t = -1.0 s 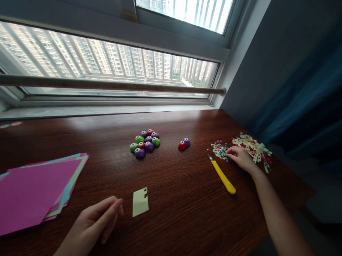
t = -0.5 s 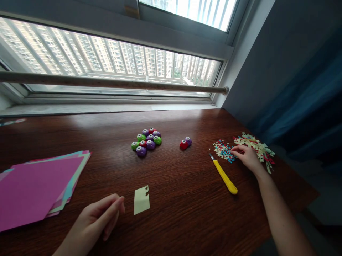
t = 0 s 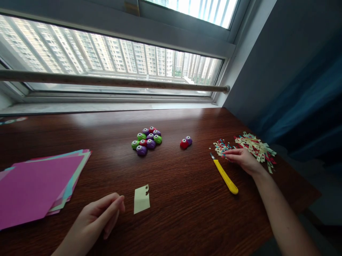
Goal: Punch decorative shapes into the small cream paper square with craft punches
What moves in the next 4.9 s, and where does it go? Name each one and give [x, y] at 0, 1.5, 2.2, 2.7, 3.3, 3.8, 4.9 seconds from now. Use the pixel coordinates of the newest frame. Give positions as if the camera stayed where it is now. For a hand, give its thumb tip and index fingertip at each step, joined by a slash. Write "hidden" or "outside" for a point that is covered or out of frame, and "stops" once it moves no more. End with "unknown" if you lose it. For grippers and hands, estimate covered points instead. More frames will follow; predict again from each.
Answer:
yellow utility knife: [225, 176] [225, 176] [225, 176] [225, 176] [225, 176] [225, 176] [234, 180]
right hand: [226, 157]/[223, 154] [226, 156]/[226, 157] [224, 160]/[223, 160] [224, 158]/[222, 159] [225, 161]/[222, 161] [226, 157]/[224, 157] [227, 166]/[225, 166]

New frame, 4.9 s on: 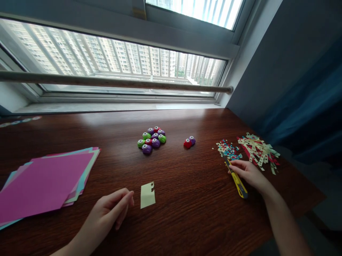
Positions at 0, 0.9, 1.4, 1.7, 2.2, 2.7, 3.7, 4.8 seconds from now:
yellow utility knife: [237, 180] [228, 164] [231, 171] [234, 174] [235, 189] stops
purple craft punch: [156, 143] [156, 143] [156, 143] [156, 143] [156, 143] [156, 144] [157, 192] [149, 201]
left hand: [131, 195]/[130, 209] [133, 195]/[131, 209] [133, 197]/[130, 210] [133, 197]/[129, 211] [133, 201]/[128, 216] [134, 202]/[133, 208] [144, 209]/[144, 190] [144, 209]/[143, 190]
right hand: [230, 166]/[227, 165] [226, 153]/[224, 152] [231, 167]/[230, 167] [232, 166]/[233, 166] [190, 159]/[190, 157] [156, 148]/[156, 141] [161, 197]/[155, 192] [156, 205]/[151, 196]

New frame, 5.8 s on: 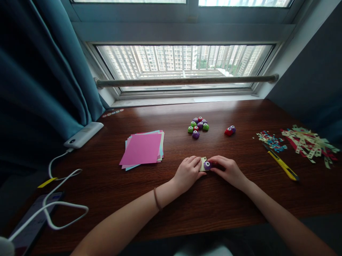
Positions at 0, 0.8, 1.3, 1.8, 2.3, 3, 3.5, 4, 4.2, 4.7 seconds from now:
purple craft punch: [207, 165] [209, 167] [209, 167] [209, 167] [210, 168] [214, 161] [229, 139] [231, 137] stops
left hand: [207, 175]/[204, 162] [210, 180]/[210, 158] [210, 179]/[211, 161] [208, 176]/[208, 165] [208, 176]/[210, 164] [202, 168]/[204, 160] [202, 168]/[202, 159] [202, 168]/[200, 157] stops
right hand: [213, 169]/[208, 163] [216, 163]/[213, 156] [213, 151]/[209, 148] [201, 143]/[201, 138] [201, 141]/[198, 139] [216, 163]/[212, 148] [228, 139]/[232, 136] [217, 153]/[217, 153] [210, 167]/[210, 167] [211, 164]/[213, 165]

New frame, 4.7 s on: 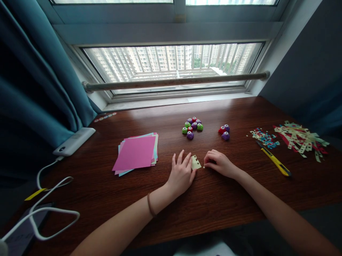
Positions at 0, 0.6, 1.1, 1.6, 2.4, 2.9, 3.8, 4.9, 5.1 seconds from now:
purple craft punch: [190, 135] [190, 135] [190, 135] [190, 135] [190, 135] [190, 135] [190, 135] [196, 140] [196, 139]
tiny cream paper cutout: [204, 167] [204, 167] [231, 137] hidden hidden hidden hidden hidden hidden
left hand: [196, 169]/[194, 158] [196, 169]/[194, 158] [196, 169]/[195, 159] [195, 168]/[195, 159] [197, 172]/[196, 167] stops
right hand: [205, 165]/[207, 165] [205, 165]/[207, 166] [233, 137]/[234, 138] [268, 129]/[268, 129] [218, 145]/[217, 146] [212, 149]/[211, 150] [190, 144]/[186, 136] [198, 143]/[194, 136] [198, 142]/[193, 136]

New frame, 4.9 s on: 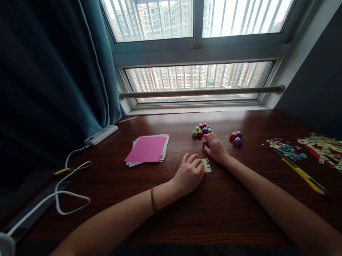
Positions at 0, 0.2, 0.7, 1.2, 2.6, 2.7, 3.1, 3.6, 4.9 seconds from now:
purple craft punch: [206, 142] [205, 142] [205, 141] [205, 141] [212, 159] [211, 159] [211, 158] [212, 159] [209, 162]
left hand: [204, 171]/[205, 168] [205, 172]/[206, 168] [205, 172]/[207, 167] [205, 172]/[204, 170] [199, 163]/[197, 156] [199, 163]/[197, 156] [198, 164]/[196, 156] [197, 164]/[196, 156] [216, 193]/[208, 171]
right hand: [207, 145]/[203, 137] [207, 144]/[202, 137] [208, 143]/[201, 138] [208, 144]/[201, 138] [213, 162]/[211, 151] [213, 163]/[210, 151] [212, 163]/[211, 151] [212, 163]/[211, 151] [212, 165]/[208, 152]

